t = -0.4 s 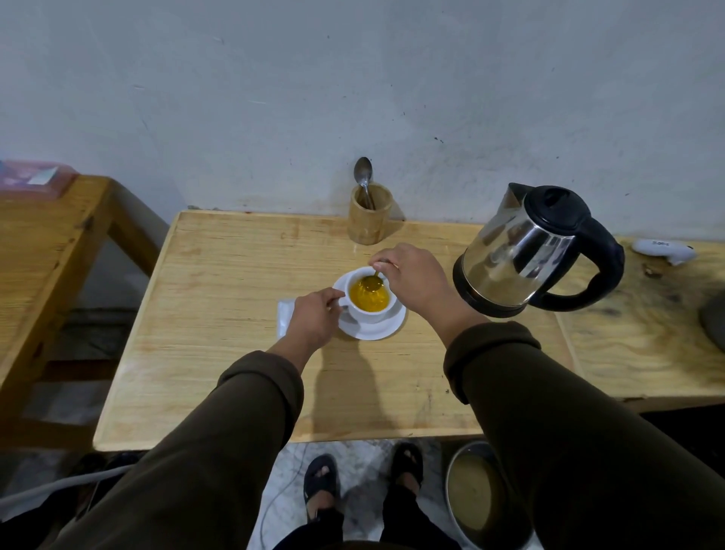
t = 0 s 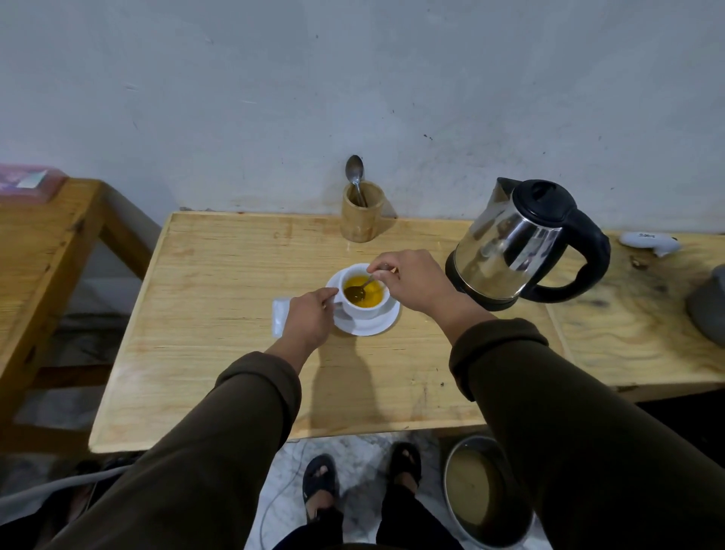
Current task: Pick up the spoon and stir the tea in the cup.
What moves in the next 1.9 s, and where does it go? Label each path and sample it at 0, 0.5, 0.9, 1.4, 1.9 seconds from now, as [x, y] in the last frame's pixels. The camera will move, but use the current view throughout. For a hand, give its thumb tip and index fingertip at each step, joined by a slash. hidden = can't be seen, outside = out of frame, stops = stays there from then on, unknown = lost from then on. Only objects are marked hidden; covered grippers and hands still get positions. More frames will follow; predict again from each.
small metal teaspoon: [366, 285] [384, 300] [399, 304] [441, 317] [433, 325]
left hand: [329, 298]/[333, 286] [336, 331]/[323, 303] [344, 353]/[337, 321] [348, 355]/[337, 319] [346, 359]/[338, 320]
right hand: [375, 270]/[368, 270] [409, 294]/[400, 278] [425, 328]/[423, 316] [448, 345]/[448, 344] [438, 351]/[447, 346]

